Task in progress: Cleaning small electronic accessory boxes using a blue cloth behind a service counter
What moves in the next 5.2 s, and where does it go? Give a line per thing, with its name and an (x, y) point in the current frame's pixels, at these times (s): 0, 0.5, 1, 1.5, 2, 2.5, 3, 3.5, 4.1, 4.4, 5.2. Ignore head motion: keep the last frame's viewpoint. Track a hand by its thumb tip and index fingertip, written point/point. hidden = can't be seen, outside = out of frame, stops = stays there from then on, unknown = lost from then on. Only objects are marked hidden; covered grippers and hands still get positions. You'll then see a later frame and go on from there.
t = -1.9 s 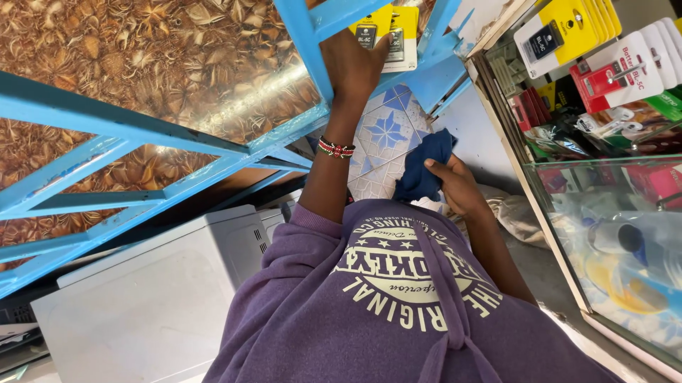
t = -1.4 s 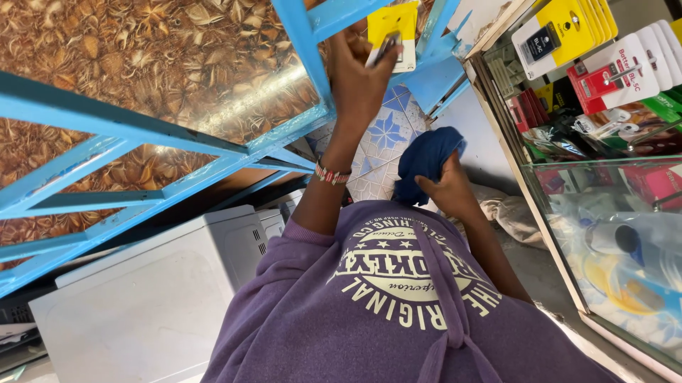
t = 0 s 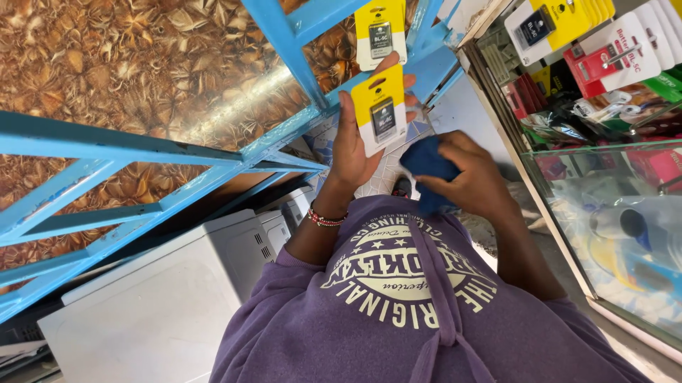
blue cloth: (428, 165) (415, 133) (402, 152) (403, 154) (479, 117) (428, 132) (443, 152) (396, 144) (398, 160) (438, 167) (413, 188)
yellow and white battery pack: (380, 110) (407, 114) (393, 107) (393, 112) (384, 118) (406, 129) (402, 136) (407, 116) (381, 117) (370, 122) (423, 131)
left hand: (342, 97)/(395, 61) (390, 107)/(424, 93) (361, 91)/(405, 60) (363, 97)/(408, 63) (348, 98)/(398, 61) (406, 131)/(407, 78) (411, 130)/(417, 100) (359, 115)/(419, 88) (344, 101)/(395, 67) (325, 98)/(383, 65) (432, 138)/(413, 81)
right hand: (416, 177)/(427, 156) (408, 157)/(416, 131) (413, 174)/(407, 166) (418, 174)/(413, 168) (469, 141)/(479, 116) (394, 173)/(425, 115) (425, 154)/(436, 127) (394, 174)/(395, 142) (418, 183)/(402, 150) (454, 167)/(439, 159) (416, 159)/(429, 178)

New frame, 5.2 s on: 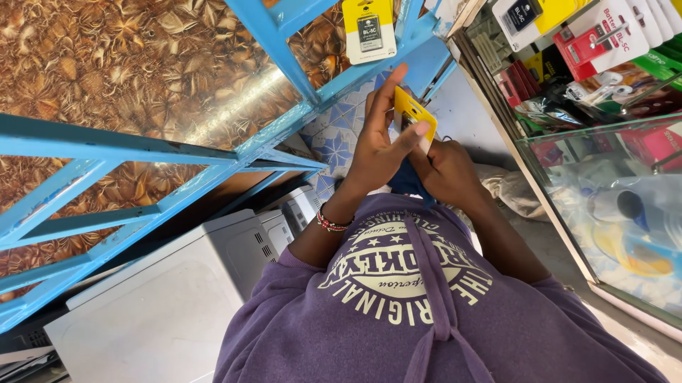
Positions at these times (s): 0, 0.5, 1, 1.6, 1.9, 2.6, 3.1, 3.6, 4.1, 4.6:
blue cloth: (408, 179) (435, 137) (464, 99) (419, 156) (430, 155) (435, 112) (423, 126) (441, 111) (390, 152) (394, 153)
yellow and white battery pack: (413, 119) (479, 65) (516, 15) (520, 10) stops
yellow and white battery pack: (369, 29) (369, 29) (369, 29) (370, 21) (347, 15) (409, 120) (420, 96) (405, 117) (381, 104) (378, 101)
left hand: (423, 126)/(402, 70) (405, 114)/(397, 77) (375, 101)/(383, 84) (389, 27)/(344, 3) (363, 17)/(346, 14) (416, 140)/(434, 115) (421, 131)/(435, 77) (419, 141)/(429, 98) (361, 88)/(399, 65) (351, 87)/(394, 60)
right hand: (410, 149)/(424, 168) (455, 103)/(454, 135) (501, 43)/(492, 76) (431, 116)/(416, 118) (448, 118)/(436, 123) (439, 134)/(441, 97) (438, 129)/(421, 116) (456, 124)/(448, 96) (407, 164)/(379, 148) (404, 159)/(386, 149)

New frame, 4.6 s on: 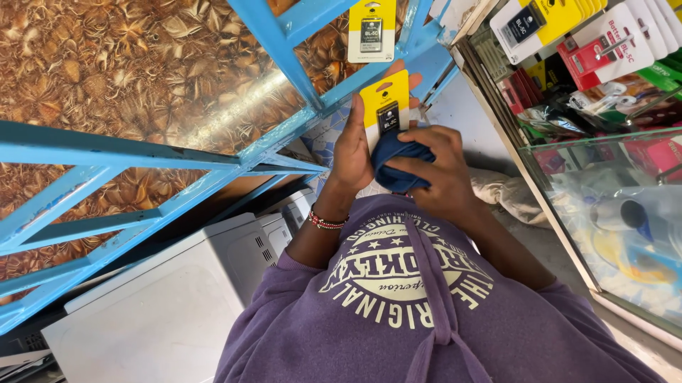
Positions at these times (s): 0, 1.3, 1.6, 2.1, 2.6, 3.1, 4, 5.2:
blue cloth: (400, 161) (404, 146) (421, 141) (434, 155) (443, 155) (475, 107) (492, 94) (460, 129)
yellow and white battery pack: (386, 110) (381, 104) (408, 101) (383, 108) (462, 80) (536, 17) (564, 4) (564, 4)
yellow and white battery pack: (371, 31) (371, 31) (371, 31) (371, 31) (371, 31) (371, 31) (371, 31) (397, 106)
left hand: (359, 95)/(402, 67) (349, 97)/(382, 56) (383, 100)/(419, 75) (376, 97)/(400, 79) (403, 101)/(419, 86) (396, 108)/(414, 103) (386, 95)/(399, 88) (401, 111)/(390, 89)
right hand: (410, 166)/(392, 156) (409, 159)/(413, 124) (408, 142)/(421, 116) (429, 155)/(427, 118) (459, 104)/(445, 121) (527, 47)/(504, 54) (531, 37)/(534, 15) (462, 123)/(483, 89)

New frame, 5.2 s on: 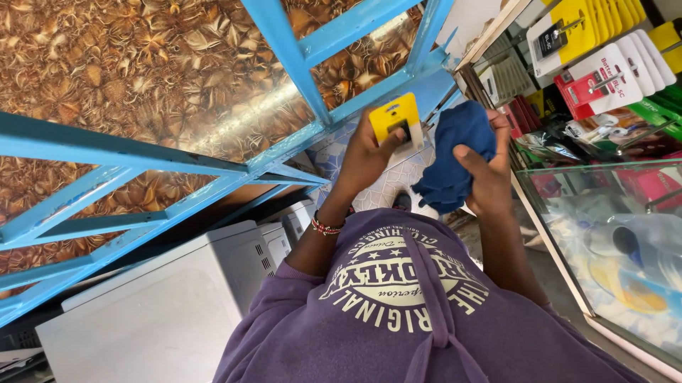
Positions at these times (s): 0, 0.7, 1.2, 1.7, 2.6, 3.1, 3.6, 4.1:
blue cloth: (456, 152) (448, 167) (429, 146) (412, 164) (391, 187) (433, 169) (401, 160) (419, 193)
yellow and white battery pack: (397, 128) (387, 129) (405, 148) (408, 131) (383, 136) (378, 143) (387, 132) (361, 132)
left hand: (401, 132)/(392, 111) (394, 129)/(397, 126) (397, 143)/(421, 133) (389, 142)/(409, 111) (355, 125)/(398, 93) (349, 121)/(401, 96) (367, 129)/(403, 99) (323, 114)/(376, 79)
right hand: (458, 147)/(478, 116) (446, 167)/(454, 139) (420, 160)/(433, 129) (410, 174)/(412, 143) (400, 198)/(383, 181) (439, 179)/(432, 150) (376, 197)/(400, 136) (419, 208)/(402, 170)

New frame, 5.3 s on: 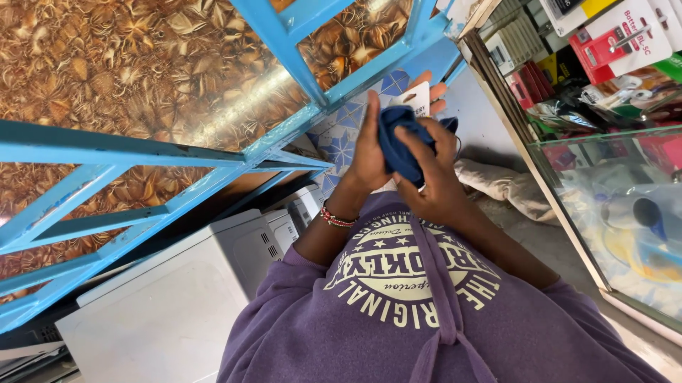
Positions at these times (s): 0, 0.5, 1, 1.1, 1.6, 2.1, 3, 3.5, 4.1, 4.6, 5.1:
blue cloth: (405, 141) (408, 147) (417, 193) (422, 186) (496, 88) (493, 107) (526, 81) outside (559, 32) (441, 175) (460, 136)
yellow and white battery pack: (411, 106) (404, 100) (424, 127) (425, 119) (545, 10) outside stops
small white cable box: hidden hidden hidden hidden hidden hidden hidden outside outside (439, 79) (381, 110)
left hand: (377, 98)/(428, 84) (383, 96)/(411, 69) (457, 146)/(408, 68) (451, 143)/(401, 63) (333, 47)/(282, 23) (313, 42)/(308, 55) (312, 41)/(309, 55) (309, 40)/(305, 41) (310, 38)/(309, 49) (388, 129)/(337, 84) (404, 123)/(393, 71)
right hand: (399, 170)/(408, 120) (419, 158)/(414, 124) (411, 165)/(420, 166) (421, 152)/(429, 169) (527, 55)/(519, 96) (526, 59)/(510, 92) outside outside outside (457, 114)/(452, 89) (492, 99)/(454, 94)

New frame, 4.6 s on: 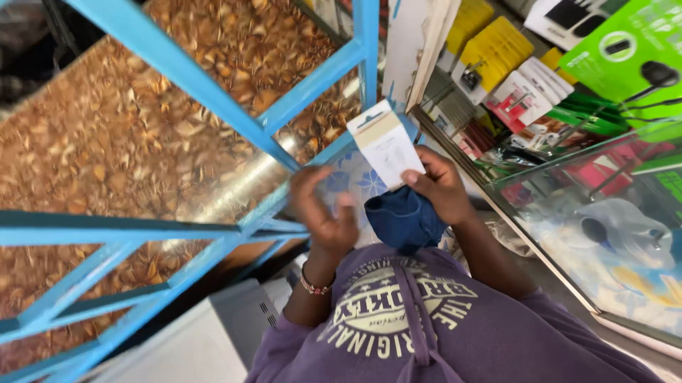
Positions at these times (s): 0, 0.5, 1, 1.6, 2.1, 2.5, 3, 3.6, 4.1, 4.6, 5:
blue cloth: (404, 219) (421, 187) (390, 176) (389, 179) (403, 174) (426, 186) (408, 185) (369, 202) (375, 193) (397, 182) (375, 220)
small white cable box: (386, 146) (345, 174) (368, 186) (366, 185) (363, 188) (353, 190) (347, 190) (351, 176) (356, 171) (364, 186) (341, 182)
left hand: (345, 186)/(304, 159) (365, 182)/(349, 145) (376, 199)/(377, 165) (377, 192)/(378, 163) (373, 195)/(376, 161) (346, 182)/(369, 163) (314, 174)/(367, 161) (327, 167)/(368, 166) (338, 175)/(376, 172) (331, 178)/(362, 182) (307, 169)/(344, 177)
right hand: (404, 170)/(398, 151) (437, 155)/(410, 155) (395, 198)/(375, 171) (396, 204)/(375, 174) (407, 181)/(395, 150) (457, 148)/(427, 147) (427, 154)/(411, 160) (358, 217)/(356, 194) (360, 222)/(364, 177) (386, 192)/(409, 158) (369, 221)/(375, 197)

